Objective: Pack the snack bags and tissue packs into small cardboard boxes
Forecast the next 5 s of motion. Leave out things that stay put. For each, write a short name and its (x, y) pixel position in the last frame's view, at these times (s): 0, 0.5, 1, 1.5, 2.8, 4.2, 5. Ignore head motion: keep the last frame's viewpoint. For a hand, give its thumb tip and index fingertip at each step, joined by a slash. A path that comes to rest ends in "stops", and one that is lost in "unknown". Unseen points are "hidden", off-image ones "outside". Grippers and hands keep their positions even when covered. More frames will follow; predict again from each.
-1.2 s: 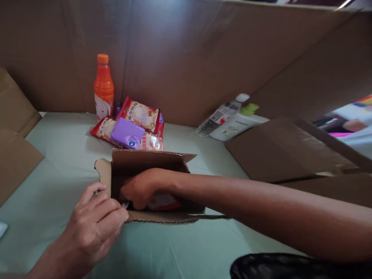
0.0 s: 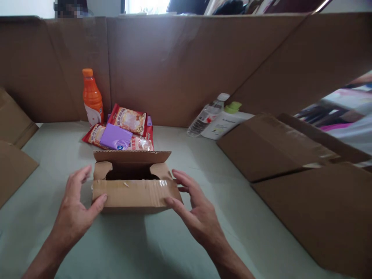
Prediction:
small cardboard box: (135, 186) (133, 186) (108, 200) (113, 198) (291, 138) (229, 152) (229, 152)
small cardboard box: (13, 170) (13, 170) (13, 170) hidden hidden outside (123, 203)
left hand: (101, 190)/(91, 166) (102, 185)/(108, 178) (72, 200)/(81, 194) unknown
right hand: (169, 194)/(172, 173) (166, 193)/(166, 170) (145, 218)/(140, 183) (138, 217)/(134, 177) (254, 148)/(285, 146) (150, 210)/(147, 202) (171, 191)/(157, 183)

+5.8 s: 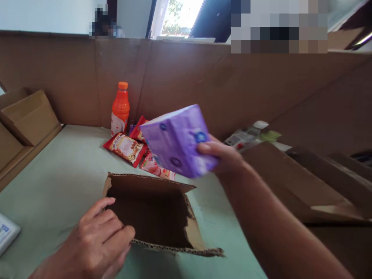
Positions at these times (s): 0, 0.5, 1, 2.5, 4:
small cardboard box: (154, 215) (153, 215) (150, 211) (145, 203) (150, 207)
purple tissue pack: (177, 142) (150, 219) (130, 212) (144, 205) hidden
left hand: (121, 235)/(137, 238) (123, 243)/(124, 254) (120, 239)/(128, 249) (111, 223)/(117, 213) unknown
right hand: (185, 147)/(165, 139) (148, 220)/(134, 205) (144, 230)/(130, 197) (194, 246)/(207, 189) (187, 248)/(175, 198)

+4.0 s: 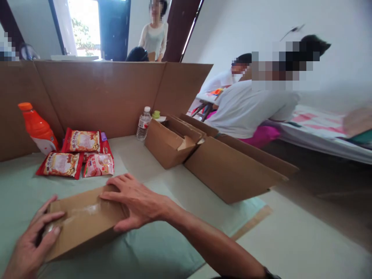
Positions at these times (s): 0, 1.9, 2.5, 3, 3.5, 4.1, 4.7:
small cardboard box: (87, 219) (152, 150) stops
small cardboard box: hidden outside (53, 232) (48, 231) (43, 229) (39, 242) (49, 229)
red and cream snack bag: (83, 141) (83, 141) (83, 141) (82, 148) (75, 125) (44, 242) (49, 247)
right hand: (116, 234)/(100, 198) (111, 221)/(109, 213) (133, 216)/(124, 204) (83, 141)/(85, 138) (82, 127)/(88, 126) (82, 223)/(80, 232) (79, 247)/(81, 252)

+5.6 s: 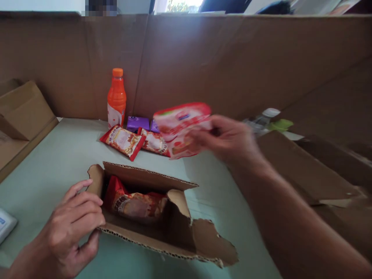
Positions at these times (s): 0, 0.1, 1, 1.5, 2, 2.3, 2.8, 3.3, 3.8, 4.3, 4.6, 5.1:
small cardboard box: (151, 213) (149, 212) (141, 208) (146, 219) (141, 205) (140, 205) (142, 209) (134, 196) (237, 185) (259, 160) (237, 169) (237, 169)
small cardboard box: (24, 111) (24, 111) (24, 111) (24, 111) (24, 111) (24, 111) (24, 111) (24, 111) (24, 111) (24, 111) (24, 111) (16, 119)
pink peach jelly bag: (183, 129) (215, 116) (134, 221) (134, 221) (134, 221) hidden hidden hidden hidden hidden hidden hidden
left hand: (93, 224)/(103, 231) (93, 222)/(102, 228) (92, 223)/(84, 195) (88, 231)/(98, 234) (99, 206)/(102, 198) (99, 201)/(103, 192) (98, 205)/(106, 189) (96, 206)/(100, 186) (196, 170)/(186, 154) (234, 175)/(229, 166) (217, 231)/(216, 224) (24, 108)/(14, 100)
right hand: (184, 135)/(193, 140) (205, 134)/(216, 139) (207, 218)/(197, 217) (203, 241)/(187, 215) (188, 219)/(167, 207) (193, 211)/(182, 199) (179, 237)/(169, 205) (156, 229)/(162, 194) (238, 204)/(263, 201) (242, 187)/(294, 189) (206, 220)/(207, 209) unknown

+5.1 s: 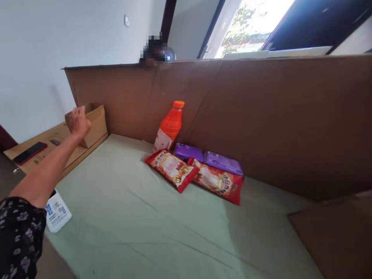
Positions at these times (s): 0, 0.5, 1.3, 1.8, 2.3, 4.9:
small cardboard box: (90, 126) (115, 141) (204, 249) (200, 245) (189, 247) (181, 240)
red and cream snack bag: (171, 168) (171, 168) (171, 168) (172, 157) (182, 222) (177, 223)
left hand: (100, 119)/(94, 112) (95, 144)/(95, 144) (129, 240)/(145, 241) (131, 242)/(145, 246) (133, 243)/(139, 247) (122, 235)/(133, 246)

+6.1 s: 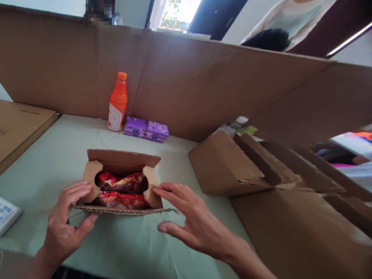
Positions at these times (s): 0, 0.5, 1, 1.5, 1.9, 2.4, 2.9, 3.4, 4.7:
small cardboard box: (122, 184) (120, 185) (122, 190) (148, 192) (263, 241) (276, 227) (267, 228) stops
left hand: (91, 209)/(89, 193) (88, 191)/(81, 170) (88, 193)/(96, 180) (119, 179)/(127, 172) (234, 207)/(231, 186) (272, 278)/(248, 225) outside/(203, 277) (138, 204)/(140, 188) (134, 214)/(142, 210)
right hand: (158, 228)/(155, 193) (149, 195)/(161, 163) (151, 223)/(144, 181) (176, 223)/(178, 192) outside/(318, 271) (284, 256)/(356, 266) (211, 272)/(216, 258) outside/(215, 265) outside/(223, 269)

